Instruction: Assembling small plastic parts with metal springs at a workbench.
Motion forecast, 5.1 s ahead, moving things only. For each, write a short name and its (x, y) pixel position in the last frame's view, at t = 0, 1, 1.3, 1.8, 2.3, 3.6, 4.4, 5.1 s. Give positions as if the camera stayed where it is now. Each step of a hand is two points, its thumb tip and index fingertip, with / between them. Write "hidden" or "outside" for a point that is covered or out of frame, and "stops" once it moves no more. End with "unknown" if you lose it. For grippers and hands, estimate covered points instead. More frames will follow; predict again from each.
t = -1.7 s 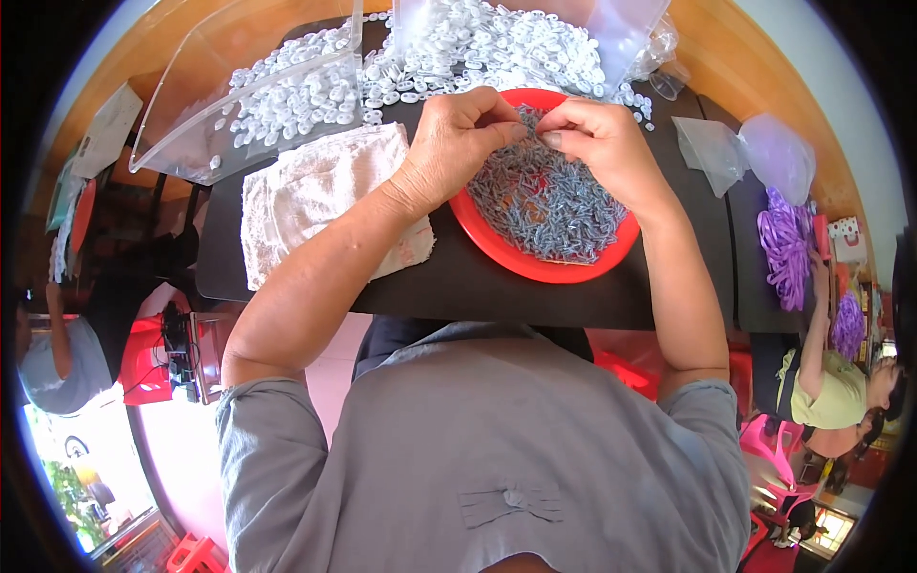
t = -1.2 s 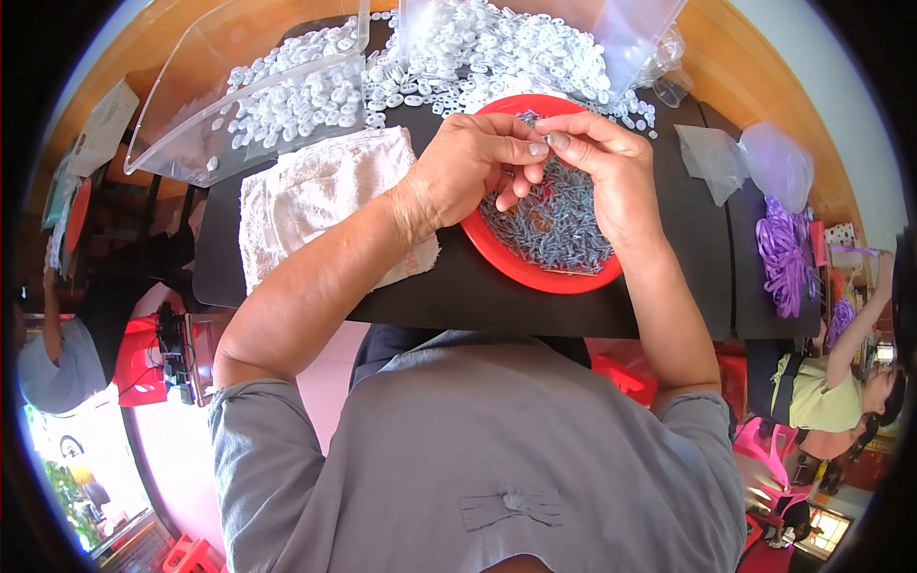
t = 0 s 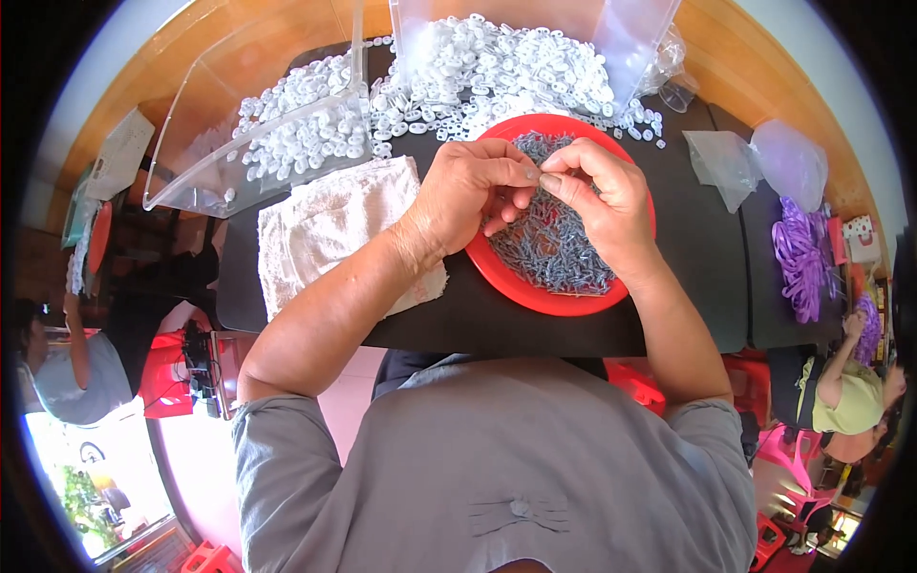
small metal spring: (539, 175) (529, 178) (563, 149) (564, 149) (554, 154) (559, 153) (549, 167) hidden
small white plastic insert: hidden hidden (526, 119) (562, 148) (553, 153) (553, 153) (546, 167) (551, 162)
left hand: (528, 167)/(530, 178) (476, 119)/(472, 109) (517, 126)/(504, 123) (558, 168)/(554, 162) (547, 155)/(545, 157) (543, 157)/(545, 154) (543, 170)/(540, 177) (549, 173)/(542, 173)
right hand: (550, 176)/(553, 173) (544, 182)/(548, 177) (569, 155)/(566, 156) (571, 150)/(564, 152) (564, 158)/(560, 153) (566, 156)/(563, 158) (554, 166)/(552, 172) (538, 102)/(533, 92)

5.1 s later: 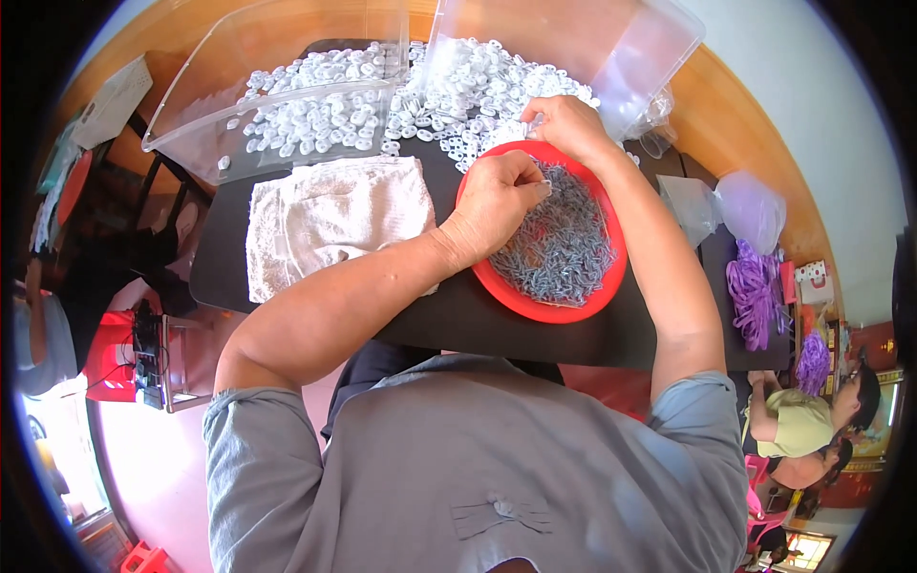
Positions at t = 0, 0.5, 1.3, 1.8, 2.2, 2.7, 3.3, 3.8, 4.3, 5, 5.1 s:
small white plastic insert: (546, 185) (515, 136) (521, 148) (546, 163) (542, 162) (525, 150) (526, 154) (538, 165) stops
white oval plastic shell: (536, 122) (541, 161) (495, 197) (568, 163) (565, 166) (538, 179) (503, 198) (566, 173) (565, 173) (556, 172) (555, 171)
left hand: (543, 195)/(536, 194) (512, 137)/(512, 141) (505, 146)/(520, 154) (542, 166)/(539, 171) (538, 165)/(536, 171) (516, 149)/(524, 159) (516, 156)/(525, 167) (535, 168)/(536, 176) (537, 171)/(537, 181) stops
right hand: (534, 131)/(530, 122) (544, 166)/(539, 156) (503, 200)/(503, 193) (581, 163)/(568, 162) (579, 166)/(564, 165) (507, 206)/(500, 201) (511, 204)/(510, 194) (576, 169)/(569, 161) (572, 172)/(564, 157) (569, 169)/(559, 164) (569, 169)/(558, 169)

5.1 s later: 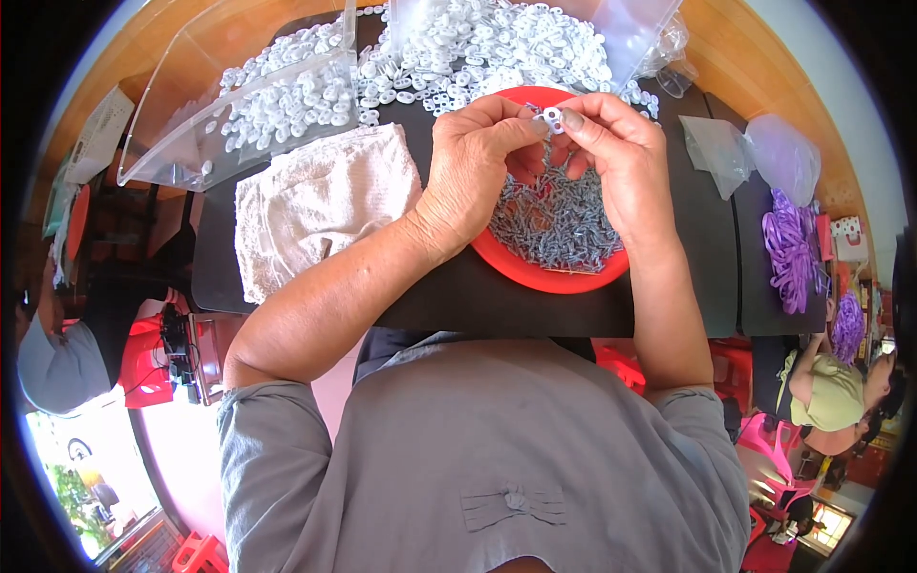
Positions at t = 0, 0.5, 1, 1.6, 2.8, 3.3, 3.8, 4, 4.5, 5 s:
small white plastic insert: (539, 117) (559, 126) (559, 131) (555, 128) hidden hidden hidden hidden hidden hidden
white oval plastic shell: (553, 119) (571, 127) (569, 128) (564, 126) (553, 137) (548, 143) (543, 143) (550, 133) outside hidden
left hand: (538, 123)/(539, 137) (558, 130)/(550, 135) (558, 134)/(556, 135) (559, 131)/(569, 124) (563, 160)/(563, 129) (564, 164)/(557, 144) (559, 162)/(547, 146) (564, 158)/(557, 135) outside (472, 58)/(465, 51)
right hand: (569, 115)/(557, 116) (585, 119)/(573, 130) (581, 123)/(573, 140) (579, 115)/(566, 138) (570, 123)/(561, 148) (565, 131)/(555, 155) (567, 133)/(555, 158) (570, 122)/(559, 146) (558, 165)/(566, 148) (556, 147)/(560, 142)

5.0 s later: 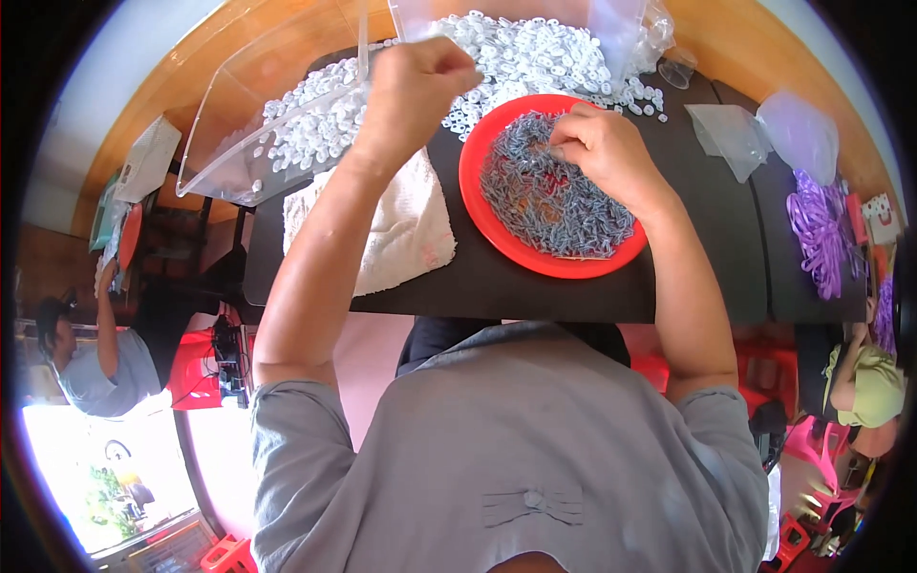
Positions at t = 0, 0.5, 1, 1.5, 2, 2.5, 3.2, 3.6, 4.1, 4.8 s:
small metal spring: hidden (544, 155) (539, 169) (541, 146) (539, 132) (531, 121) (547, 127) (533, 125) (556, 109) (556, 110)
small white plastic insert: hidden hidden hidden hidden (503, 112) (532, 123) (547, 125) (535, 149) (541, 131) (547, 109)
left hand: (468, 77)/(463, 71) (459, 130)/(448, 109) (454, 133)/(444, 126) (448, 132)/(439, 128) (497, 104)/(498, 99) (531, 127)/(532, 128) (538, 135)/(536, 128) (526, 116)/(529, 128) (534, 144)/(537, 136) (540, 102)/(545, 109)
right hand: (560, 147)/(563, 142) (556, 156)/(561, 148) (550, 161)/(548, 155) (558, 148)/(547, 141) (551, 136)/(540, 124) (544, 133)/(537, 120) (557, 124)/(545, 110) (544, 128)/(546, 118) (563, 112)/(565, 110) (563, 109)/(558, 113)

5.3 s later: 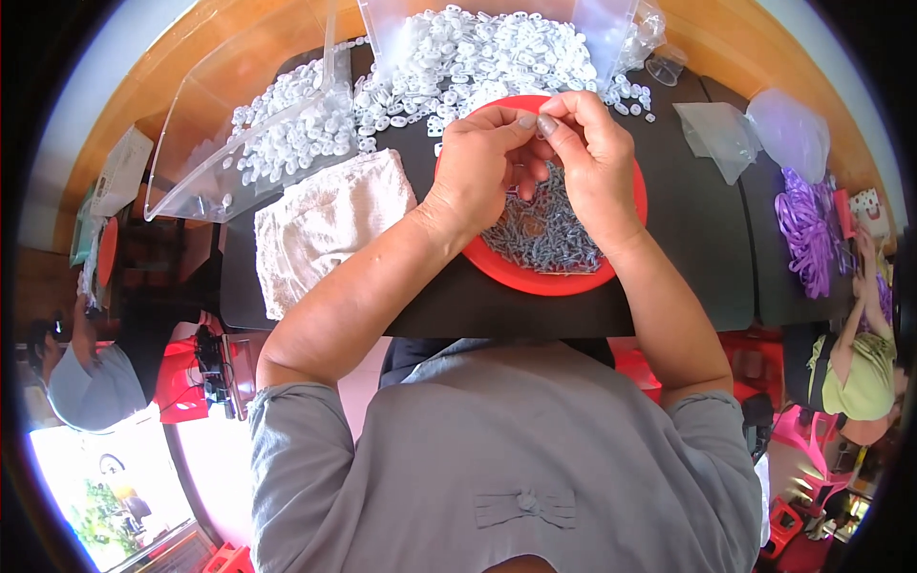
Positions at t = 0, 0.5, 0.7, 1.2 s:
left hand: (533, 118)/(540, 129) (541, 128)/(539, 128) (546, 133)/(539, 130) (543, 136)/(540, 139)

